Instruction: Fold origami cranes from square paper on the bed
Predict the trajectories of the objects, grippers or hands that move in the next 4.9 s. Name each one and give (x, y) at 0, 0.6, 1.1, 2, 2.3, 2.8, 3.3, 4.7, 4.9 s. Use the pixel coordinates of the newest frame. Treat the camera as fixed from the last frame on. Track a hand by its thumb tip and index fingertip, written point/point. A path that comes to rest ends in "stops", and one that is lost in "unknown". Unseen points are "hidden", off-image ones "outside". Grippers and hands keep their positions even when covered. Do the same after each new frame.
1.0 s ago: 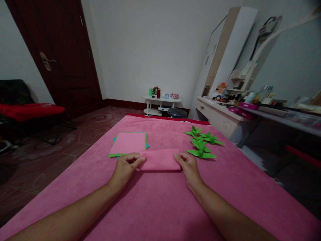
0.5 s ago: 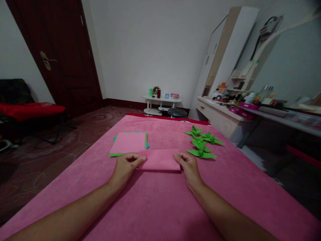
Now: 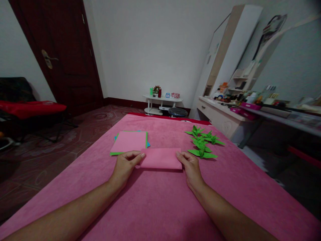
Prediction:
left hand: (145, 156)/(144, 158) (146, 156)/(143, 160) (144, 156)/(142, 159) (144, 155)/(141, 158) (145, 155)/(141, 158) (144, 155)/(138, 151) (144, 155)/(139, 149) stops

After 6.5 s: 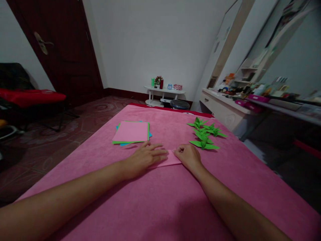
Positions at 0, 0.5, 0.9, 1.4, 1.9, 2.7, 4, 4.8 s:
folded pink paper sheet: (165, 159) (167, 159) (169, 158) (168, 159) (162, 159) (163, 158) (157, 155) hidden
left hand: (157, 162)/(170, 159) (156, 165)/(170, 161) (158, 166)/(172, 167) (148, 164)/(167, 168) (133, 168)/(154, 170) (155, 163)/(157, 152) (157, 164)/(155, 160) (132, 138)/(140, 134)
right hand: (175, 150)/(177, 155) (176, 151)/(178, 155) (178, 152)/(180, 152) (178, 152)/(180, 153) (177, 152)/(180, 153) (178, 151)/(179, 150) (157, 174)/(161, 151) unknown

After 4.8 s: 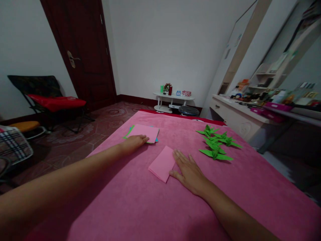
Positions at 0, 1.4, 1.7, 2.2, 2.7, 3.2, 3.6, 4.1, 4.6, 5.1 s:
folded pink paper sheet: hidden (163, 162) (165, 163) (163, 162) (168, 163) (172, 155) (170, 155) (172, 151) stops
left hand: (143, 143)/(149, 139) (156, 197)/(166, 184) (153, 163)/(157, 163) (150, 157)/(160, 161) (154, 172)/(164, 169) (167, 157)/(160, 163) (167, 156)/(161, 156) (169, 152)/(162, 154) (168, 148)/(168, 149) (167, 146)/(166, 148)

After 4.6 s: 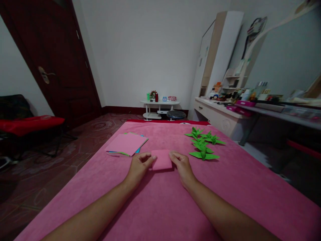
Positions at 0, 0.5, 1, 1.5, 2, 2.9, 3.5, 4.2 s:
folded pink paper sheet: (161, 160) (161, 160) (163, 163) (164, 163) (164, 164) (162, 163) (160, 166) (161, 171)
left hand: (157, 158)/(158, 159) (155, 156)/(155, 158) (155, 157)/(156, 160) (156, 157)/(156, 160) (156, 158)/(156, 160) (154, 157)/(153, 158) (153, 158)/(153, 154) (154, 165)/(158, 164)
right hand: (170, 153)/(166, 158) (169, 156)/(170, 156) (170, 154)/(172, 157) (170, 155)/(172, 152) (170, 155)/(171, 154) (169, 155)/(170, 156) (167, 157)/(169, 159) (169, 164)/(169, 165)

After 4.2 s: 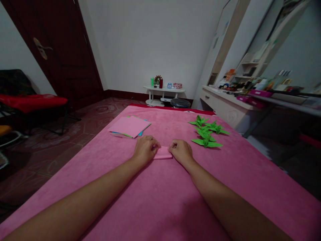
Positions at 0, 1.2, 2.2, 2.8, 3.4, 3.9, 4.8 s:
left hand: (157, 147)/(160, 147) (165, 155)/(167, 153) (167, 152)/(166, 153) (168, 158)/(166, 152) (162, 162)/(166, 152) (158, 163)/(166, 153) (157, 161)/(165, 158)
right hand: (171, 148)/(171, 149) (174, 154)/(175, 157) (175, 159)/(176, 163) (181, 163)/(177, 165) (168, 163)/(169, 159) (171, 163)/(172, 159) (154, 184)/(159, 153)

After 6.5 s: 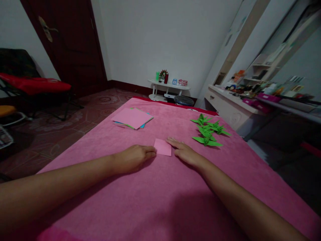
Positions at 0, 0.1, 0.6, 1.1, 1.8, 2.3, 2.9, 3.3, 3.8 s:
folded pink paper sheet: (162, 147) (163, 147) (170, 140) (173, 134) (169, 141) (167, 125) (169, 133) (175, 141) (170, 139)
right hand: (175, 152)/(166, 140) (176, 150)/(166, 140) (177, 137)/(171, 132) (176, 130)/(176, 131) (176, 134)/(176, 136) (174, 128)/(173, 130) (174, 129)/(176, 132) stops

